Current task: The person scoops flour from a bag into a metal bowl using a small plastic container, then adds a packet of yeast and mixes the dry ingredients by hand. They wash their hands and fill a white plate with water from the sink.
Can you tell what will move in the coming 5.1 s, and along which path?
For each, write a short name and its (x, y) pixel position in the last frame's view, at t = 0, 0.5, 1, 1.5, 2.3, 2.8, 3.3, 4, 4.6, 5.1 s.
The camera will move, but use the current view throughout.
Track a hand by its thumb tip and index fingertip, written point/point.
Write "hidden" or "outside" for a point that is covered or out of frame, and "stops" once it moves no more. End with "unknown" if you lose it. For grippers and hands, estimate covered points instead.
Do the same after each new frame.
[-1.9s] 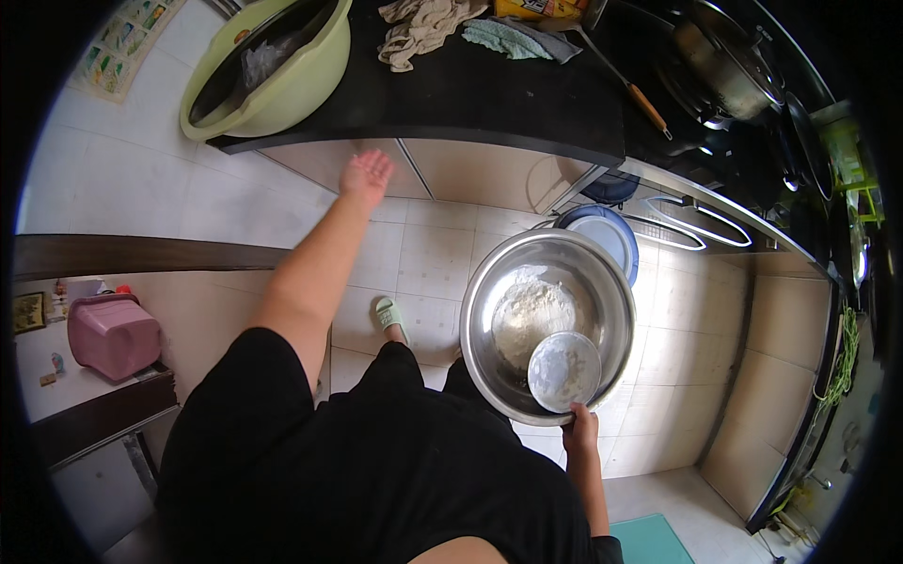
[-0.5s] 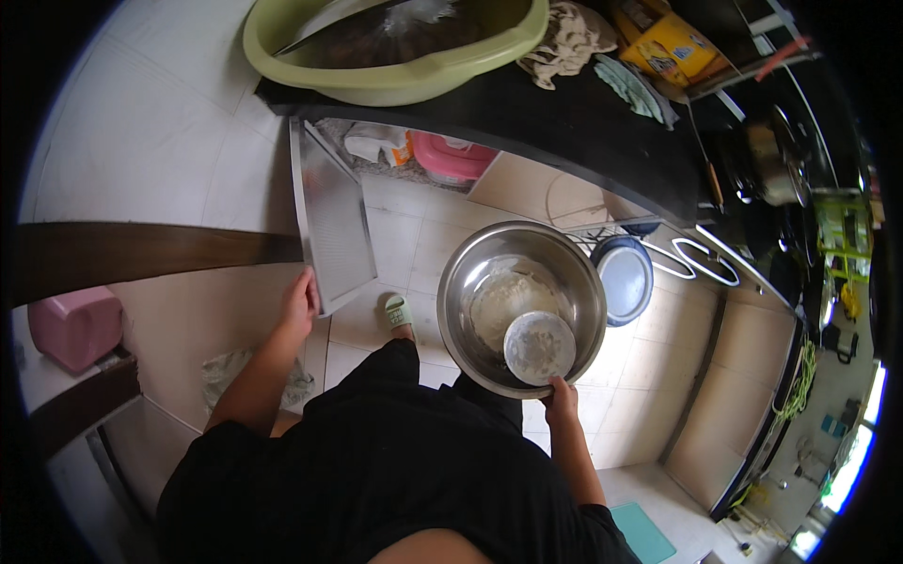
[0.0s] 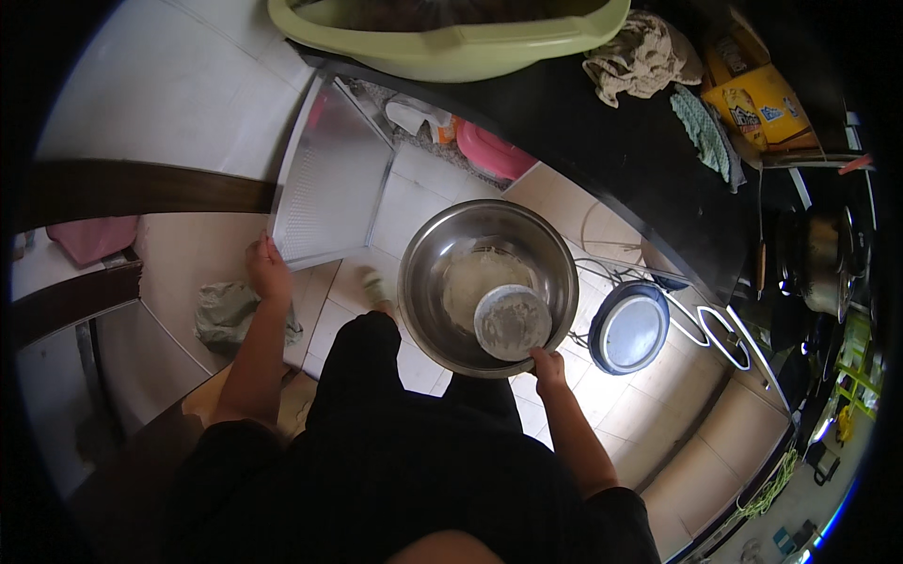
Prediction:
large steel mixing bowl: (488, 288) (455, 264) (450, 246) (438, 252) (431, 255) stops
small clear plastic bowl: (512, 323) (474, 287) (473, 255) (462, 253) (439, 230) (446, 200) (450, 190) (436, 186) stops
cabinet door with embossed metal lining: (332, 176) (315, 191) stops
cabinet door with embossed metal lining: (571, 217) (571, 217) (571, 217) (571, 217) (576, 203) (615, 299) (651, 367) (593, 323) stops
left hand: (271, 242)/(267, 234) (381, 270)/(382, 253) (402, 227)/(399, 222) (440, 255)/(435, 251) (416, 219)/(416, 218) (425, 199)/(427, 198) (430, 194)/(430, 195) (416, 192)/(418, 192) stops
right hand: (532, 349)/(527, 350) (490, 304)/(488, 308) (491, 264)/(495, 269) (481, 253)/(486, 256) (513, 192)/(518, 188) (508, 278)/(512, 276) (527, 339)/(530, 336) (535, 163)/(527, 161) (542, 191)/(544, 179) (563, 165)/(560, 159)

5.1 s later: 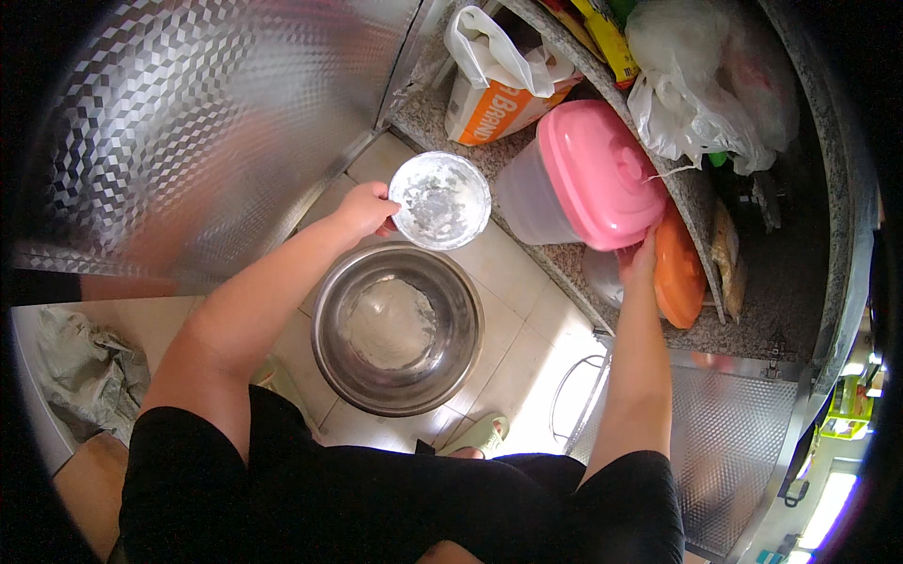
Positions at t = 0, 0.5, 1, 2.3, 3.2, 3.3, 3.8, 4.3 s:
small clear plastic bowl: (439, 200) (441, 199) (449, 215) (527, 300) (491, 95) (476, 89) (487, 81) hidden
white and orange flour bag: (504, 78) (504, 78) (504, 78) (543, 102) (470, 89) (466, 84) (478, 100) (472, 107)
left hand: (400, 206)/(398, 207) (403, 206)/(401, 207) (411, 216)/(411, 216) (482, 84)/(483, 109) (466, 181)/(445, 227) (470, 178)/(452, 226) (411, 151)/(443, 159) (429, 97)/(450, 97)
right hand: (658, 222)/(641, 213) (640, 219)/(616, 208) (627, 261)/(605, 259) (556, 341)/(545, 333) (535, 76)/(535, 78) (515, 66)/(524, 56) (500, 80)/(515, 68) (484, 103)/(487, 98)

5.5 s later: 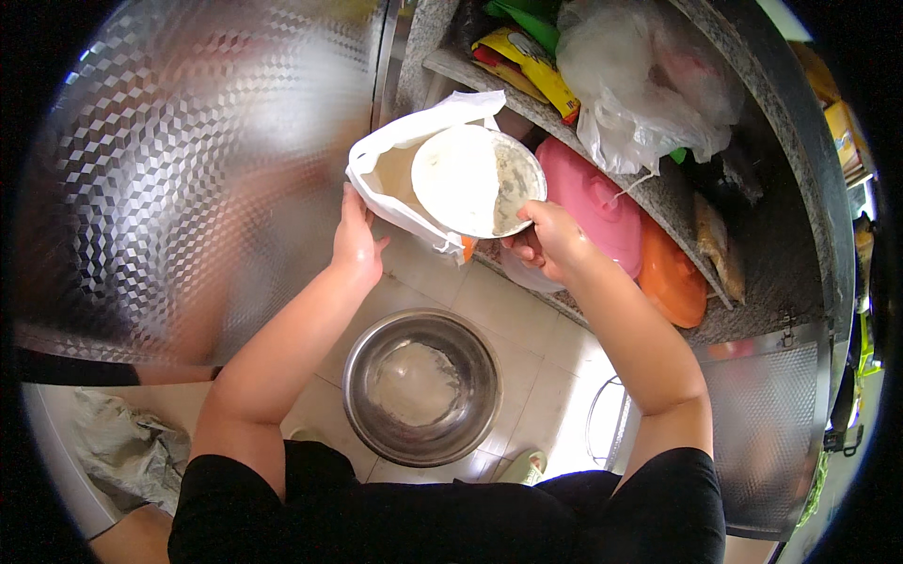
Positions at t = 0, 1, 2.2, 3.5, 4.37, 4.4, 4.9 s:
small clear plastic bowl: (478, 180) (432, 367) (439, 356) (519, 264) (459, 216) (455, 215) (439, 153)
white and orange flour bag: (416, 176) (434, 206) (434, 206) (434, 206) (432, 156) (433, 156) (414, 166)
left hand: (347, 184)/(361, 183) (352, 235)/(362, 234) (343, 198)/(361, 201) (326, 188)/(346, 191) (407, 174)/(384, 156) (407, 179)/(388, 162) (342, 150)/(353, 135)
right hand: (520, 212)/(507, 223) (463, 372)/(461, 354) (471, 369)/(475, 340) (555, 293)/(533, 302) (506, 209)/(506, 220) (503, 211)/(504, 222) (463, 152)/(464, 134)

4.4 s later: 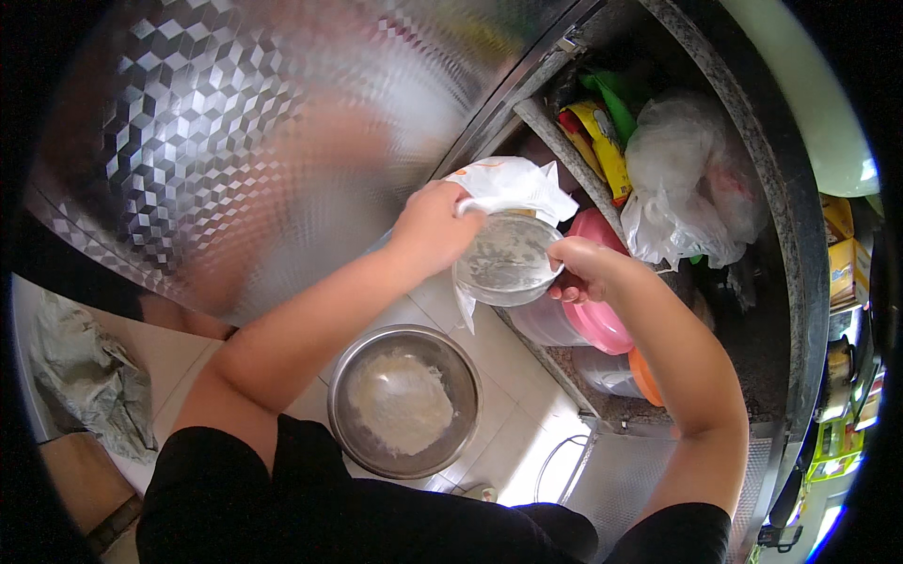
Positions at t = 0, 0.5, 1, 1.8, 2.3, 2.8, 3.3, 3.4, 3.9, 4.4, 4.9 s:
small clear plastic bowl: (508, 258) (495, 192) hidden hidden (500, 216) (510, 201) (533, 228) (542, 237) (542, 359) (431, 389) (418, 391)
white and orange flour bag: (501, 197) (489, 203) (498, 213) (496, 218) (493, 213) (490, 208) (494, 221) (491, 222) (490, 256) stops
left hand: (481, 213)/(463, 189) (437, 166)/(447, 154) (423, 207)/(418, 211) (445, 207)/(465, 215) unknown
right hand: (551, 268)/(546, 277) (518, 199)/(522, 183) (509, 201)/(514, 186) (497, 213)/(512, 206) (502, 209)/(493, 211) (529, 216)/(513, 218) (565, 253)/(548, 252) (575, 260)/(557, 260) (572, 372)/(550, 373) (453, 406)/(459, 384) (440, 408)/(437, 385)

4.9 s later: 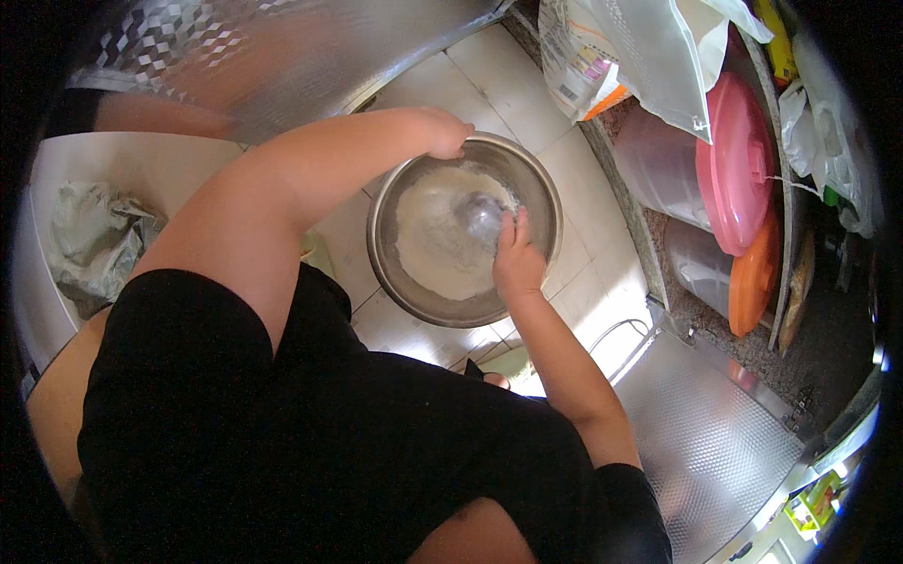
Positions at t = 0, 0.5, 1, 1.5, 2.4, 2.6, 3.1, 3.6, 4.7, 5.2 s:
small clear plastic bowl: (484, 220) (496, 215) (488, 221) (481, 247) (659, 219) (743, 122) (621, 26) hidden outside (732, 131)
white and orange flour bag: (628, 56) (628, 56) (628, 56) (628, 56) (628, 56) (628, 56) (652, 19) (656, 5) (643, 2) (658, 9)
left hand: (460, 155)/(471, 129) (488, 142)/(496, 125) (534, 170)/(514, 183) (521, 170)/(494, 181) (517, 68)/(499, 71) (520, 30)/(507, 40) (542, 1)/(529, 19) (549, 4)/(546, 22) (533, 6)/(558, 25) (527, 2)/(541, 19)
right hand: (507, 246)/(509, 218) (524, 236)/(523, 210) (517, 244)/(514, 221) (514, 266)/(501, 248) (688, 253)/(658, 226) (780, 179)/(752, 164) (652, 22)/(648, 19) (627, 9)/outside (678, 31)/(650, 23) (763, 191)/(733, 162)

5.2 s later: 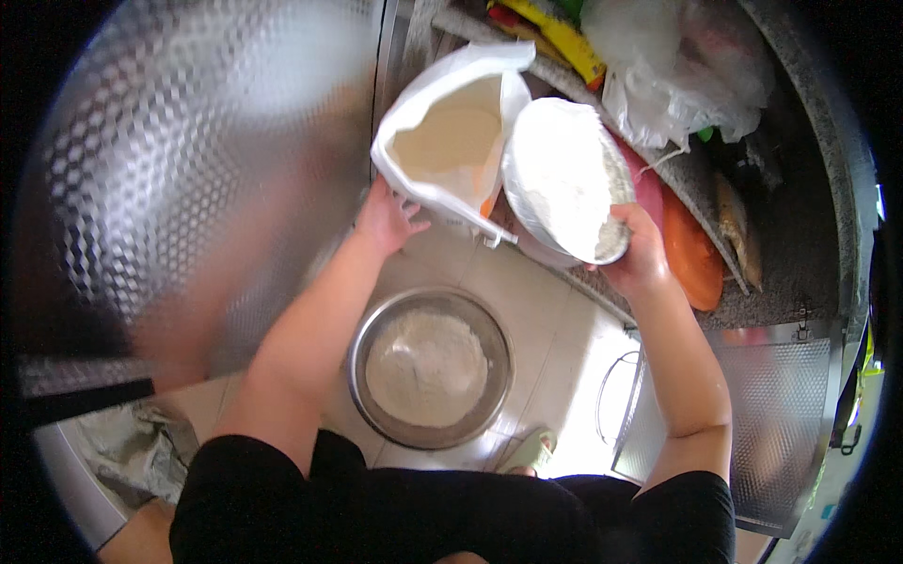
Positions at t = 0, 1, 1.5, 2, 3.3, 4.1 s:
small clear plastic bowl: (569, 180) (450, 352) (445, 367) (427, 367) (477, 357) (469, 369)
white and orange flour bag: (451, 141) (459, 216) (459, 216) (459, 216) (462, 129) (477, 144)
left hand: (385, 169)/(407, 171) (439, 303)/(440, 329) (444, 350)/(436, 352) (421, 359)/(415, 346) (470, 155)/(455, 142) (462, 224)/(453, 204)
right hand: (618, 208)/(585, 203) (483, 356)/(467, 341) (477, 378)/(458, 366) (476, 353)/(494, 322) (501, 347)/(497, 351) (482, 374)/(485, 365)

